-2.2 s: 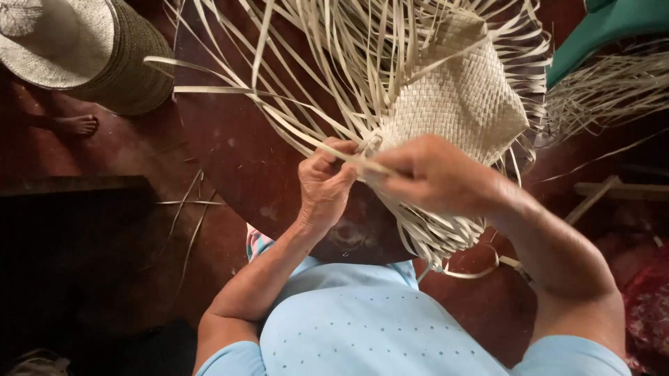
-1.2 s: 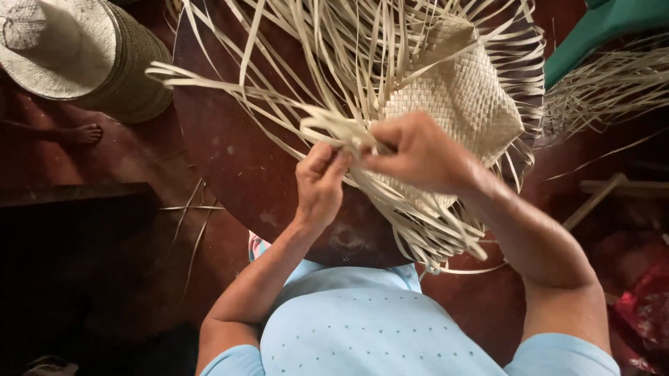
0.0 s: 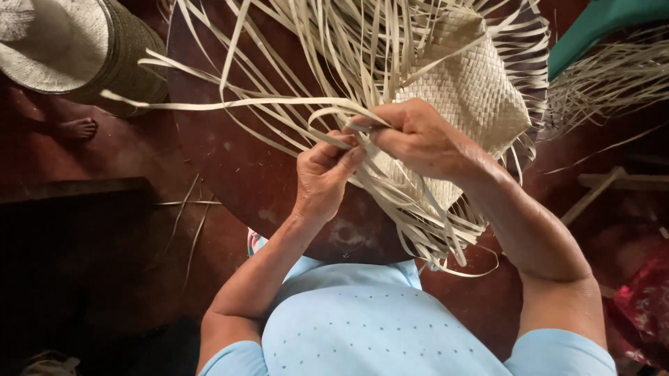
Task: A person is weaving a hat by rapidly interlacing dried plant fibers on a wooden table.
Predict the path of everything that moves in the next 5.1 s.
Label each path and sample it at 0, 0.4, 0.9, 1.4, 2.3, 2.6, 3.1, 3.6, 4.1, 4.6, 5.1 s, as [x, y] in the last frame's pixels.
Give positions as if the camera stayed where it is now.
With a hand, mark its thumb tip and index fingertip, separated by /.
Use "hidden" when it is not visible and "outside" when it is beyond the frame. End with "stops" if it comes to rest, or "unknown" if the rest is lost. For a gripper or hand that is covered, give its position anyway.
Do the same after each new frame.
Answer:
left hand: [370, 147]/[366, 150] [375, 147]/[371, 151] [365, 147]/[365, 150] [363, 149]/[361, 158] [369, 142]/[371, 152] [368, 140]/[369, 145] [371, 145]/[368, 146] [356, 138]/[358, 152] [359, 138]/[362, 149] [351, 130]/[354, 137] [369, 134]/[367, 141]
right hand: [374, 128]/[351, 144] [374, 140]/[374, 162] [357, 126]/[361, 137] [354, 133]/[367, 131] [376, 194]/[381, 188] [384, 163]/[393, 170] [385, 137]/[388, 151] [377, 128]/[386, 139] [355, 121]/[361, 120] [377, 178]/[379, 182] [391, 226]/[379, 190]

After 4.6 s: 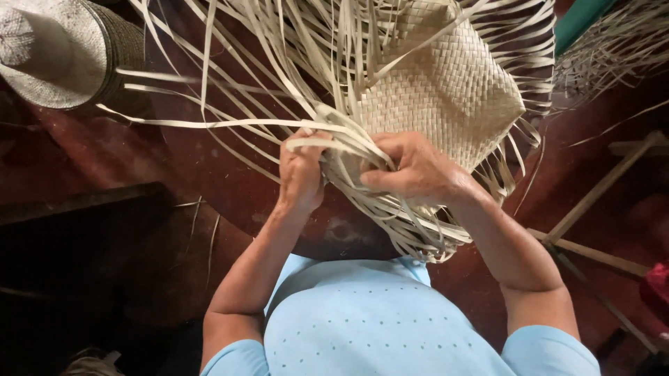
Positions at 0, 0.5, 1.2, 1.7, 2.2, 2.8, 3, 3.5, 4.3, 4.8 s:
left hand: [333, 132]/[337, 139] [351, 135]/[349, 142] [215, 12]/[215, 9] [265, 142]/[243, 147] [345, 128]/[333, 119] [346, 125]/[334, 121] [352, 122]/[336, 125] [326, 207]/[319, 226] [324, 154]/[322, 162] [330, 159]/[332, 159]
right hand: [362, 181]/[364, 185] [373, 234]/[356, 198] [388, 194]/[393, 212] [384, 196]/[398, 208] [369, 162]/[364, 150] [309, 148]/[309, 149] [331, 145]/[333, 127] [328, 161]/[353, 190] [338, 158]/[365, 193] [352, 157]/[370, 181]

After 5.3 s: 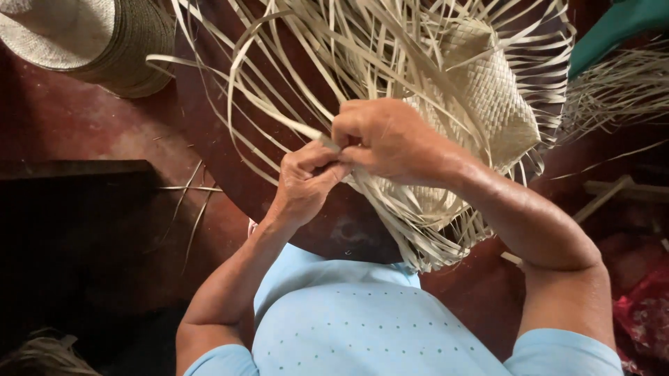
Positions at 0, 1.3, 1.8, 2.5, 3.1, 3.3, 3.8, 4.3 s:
left hand: [354, 162]/[357, 159] [361, 148]/[367, 160] [361, 151]/[362, 144] [372, 155]/[371, 150] [360, 151]/[349, 168] [361, 146]/[366, 149] [370, 143]/[372, 150] [370, 146]/[372, 153]
right hand: [345, 150]/[346, 154] [366, 168]/[372, 171] [385, 168]/[379, 167] [380, 155]/[357, 156] [362, 125]/[352, 116] [358, 142]/[363, 144] [388, 178]/[392, 178] [393, 148]/[392, 168]

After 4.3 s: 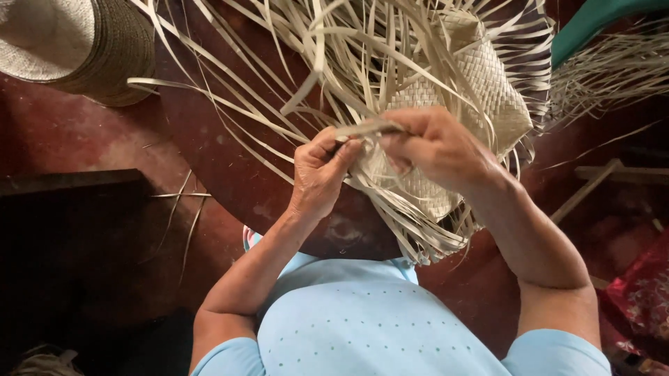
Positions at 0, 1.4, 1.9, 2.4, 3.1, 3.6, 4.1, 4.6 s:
left hand: [362, 143]/[364, 150] [354, 132]/[361, 142] [363, 136]/[365, 144] [365, 136]/[367, 145] [348, 135]/[359, 135] [363, 127]/[366, 135] [369, 130]/[366, 144] [368, 133]/[362, 145]
right hand: [385, 144]/[385, 163] [367, 186]/[378, 192] [380, 165]/[375, 171] [384, 138]/[384, 154] [394, 141]/[394, 131] [359, 121]/[370, 117] [381, 163]/[395, 160] [356, 179]/[382, 132]

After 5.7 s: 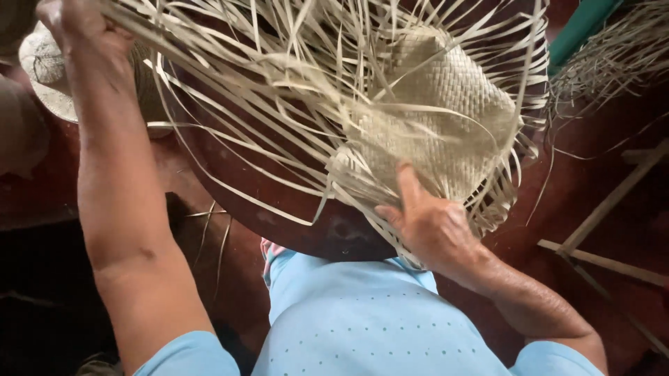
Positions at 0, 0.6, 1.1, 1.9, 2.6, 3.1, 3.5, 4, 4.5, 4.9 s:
partly woven straw hat with loose strands: [431, 123] [425, 133] [427, 133] [429, 130] [423, 131] [417, 128] [425, 129] [431, 128] [429, 127] [426, 132]
left hand: outside [249, 130]/[254, 147] [339, 158]/[344, 161] [345, 179]/[333, 197] [348, 164]/[346, 147] [343, 169]/[340, 161] [348, 176]/[357, 163] [288, 157]/[269, 159] [208, 149]/[174, 117] [131, 155]/[97, 149]
right hand: [382, 206]/[402, 151] [352, 214]/[395, 129] [351, 213]/[360, 185] [355, 222]/[375, 200] [372, 142]/[355, 135] [350, 124]/[360, 129] [364, 201]/[376, 205] [365, 194]/[378, 204] [422, 166]/[464, 123] [450, 162]/[522, 112]

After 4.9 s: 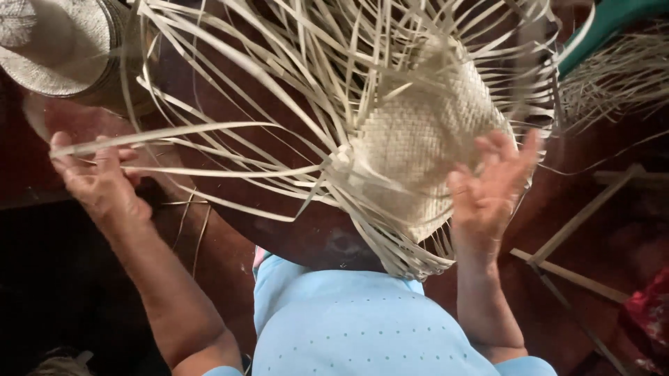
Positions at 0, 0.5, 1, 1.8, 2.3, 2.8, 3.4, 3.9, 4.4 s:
partly woven straw hat with loose strands: [426, 140] [427, 134] [425, 145] [453, 146] [454, 107] [430, 117] [427, 123] [437, 124] [438, 127]
left hand: [109, 137]/[70, 127] [288, 255]/[292, 256] [223, 109]/[273, 110] [308, 151]/[312, 146] [353, 144]/[344, 147] [318, 130]/[333, 146] [340, 145]/[349, 144] [360, 146]/[347, 132] [363, 143]/[355, 148]
right hand: [454, 174]/[534, 132] [367, 212]/[385, 153] [355, 267]/[371, 264] [358, 217]/[376, 219] [363, 210]/[370, 203] [479, 164]/[490, 146] [490, 71]/[607, 10] [362, 146]/[349, 132] [294, 216]/[273, 189]

